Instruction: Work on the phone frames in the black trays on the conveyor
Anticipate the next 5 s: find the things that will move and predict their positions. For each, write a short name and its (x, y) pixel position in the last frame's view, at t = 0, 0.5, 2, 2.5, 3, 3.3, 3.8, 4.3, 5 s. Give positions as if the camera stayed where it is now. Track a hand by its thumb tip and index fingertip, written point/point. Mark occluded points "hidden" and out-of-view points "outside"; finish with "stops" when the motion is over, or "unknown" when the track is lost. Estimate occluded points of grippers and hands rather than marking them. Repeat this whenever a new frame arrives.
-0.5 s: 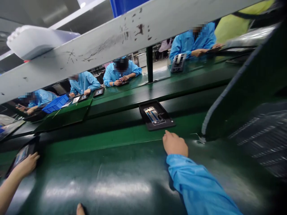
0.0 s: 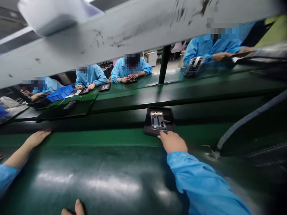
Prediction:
black tray with phone frame: (159, 121) outside outside outside outside outside outside outside outside
right hand: (160, 136)/(162, 136) outside outside outside outside outside outside outside outside

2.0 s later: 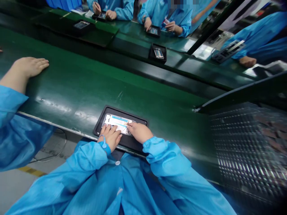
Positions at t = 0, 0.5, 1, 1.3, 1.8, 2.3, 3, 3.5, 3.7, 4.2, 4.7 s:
black tray with phone frame: (121, 128) (119, 127) (120, 127) (122, 127) (124, 127) (125, 126) (126, 125) (127, 125) (127, 125) (122, 127) (122, 127)
small cream pry tool: (129, 124) (128, 128) (128, 132) (128, 135) (128, 135) (141, 142) (140, 135) (139, 134) (136, 132) stops
left hand: (120, 135)/(120, 131) (120, 135)/(120, 132) (120, 133)/(120, 130) (121, 136)/(124, 135) (122, 136)/(126, 136) (127, 132)/(127, 133) (128, 134)/(128, 134) (128, 134)/(128, 134) (127, 134)/(128, 134) (129, 125)/(130, 123) (125, 124)/(125, 126)
right hand: (128, 126)/(127, 126) (126, 131)/(125, 129) (118, 126)/(121, 126) (126, 137)/(126, 140) (128, 135)/(126, 141) (139, 127)/(137, 129) (146, 133)/(145, 129) (145, 133)/(142, 129) (138, 131)/(134, 132) (147, 127)/(143, 124) (144, 126)/(141, 124)

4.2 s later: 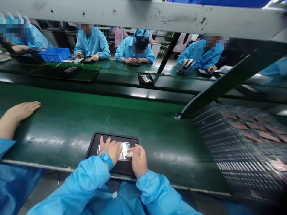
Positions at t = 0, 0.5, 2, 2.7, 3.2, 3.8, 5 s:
small cream pry tool: (130, 155) (128, 155) (127, 146) (125, 146) (126, 145) (125, 146) hidden
right hand: (136, 148)/(134, 145) (134, 147)/(132, 145) (132, 141)/(131, 137) (127, 139)/(125, 138) (132, 138)/(130, 136) (129, 139)/(129, 137) (119, 142)/(117, 141)

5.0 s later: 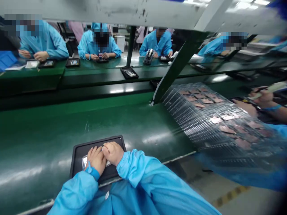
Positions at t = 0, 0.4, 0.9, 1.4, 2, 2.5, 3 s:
small cream pry tool: hidden hidden hidden (113, 148) (111, 150) (106, 151) (113, 150)
left hand: (103, 155)/(105, 151) (103, 153)/(106, 150) (105, 150)/(106, 150) (108, 156)/(109, 154) (111, 157)/(111, 155) (111, 158)/(112, 155) (57, 165)/(63, 165)
right hand: (103, 148)/(102, 147) (111, 141)/(108, 137) (114, 135)/(112, 134) (115, 140)/(115, 137) (114, 145)/(113, 141) (108, 149)/(106, 150) (113, 139)/(115, 136)

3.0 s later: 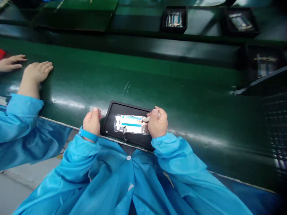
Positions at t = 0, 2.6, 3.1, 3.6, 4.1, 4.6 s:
black tray with phone frame: (129, 125) outside stops
small cream pry tool: (146, 119) hidden (165, 116) stops
left hand: (95, 107)/(98, 110) (115, 114)/(113, 110) stops

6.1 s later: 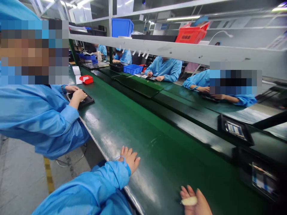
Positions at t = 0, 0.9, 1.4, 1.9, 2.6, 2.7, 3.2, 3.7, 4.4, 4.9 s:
black tray with phone frame: (262, 178) (262, 178) (255, 164) (170, 180) (146, 176) (146, 174) (147, 172) (144, 169) stops
small cream pry tool: (189, 201) hidden hidden hidden hidden hidden outside outside (173, 201) (172, 200)
left hand: (138, 158)/(137, 155) (143, 146)/(135, 138) (143, 145)/(134, 137) (143, 156)/(139, 150) (129, 149)/(131, 145) (131, 144)/(131, 141) (154, 202)/(158, 199) (155, 189)/(155, 190) stops
right hand: (192, 188)/(193, 189) (241, 185)/(241, 183) (233, 161)/(232, 163) (164, 177)/(158, 168) outside (154, 211)/(146, 213) (158, 200)/(155, 210) (183, 194)/(179, 193) (186, 206)/(187, 200) (182, 205)/(184, 198)

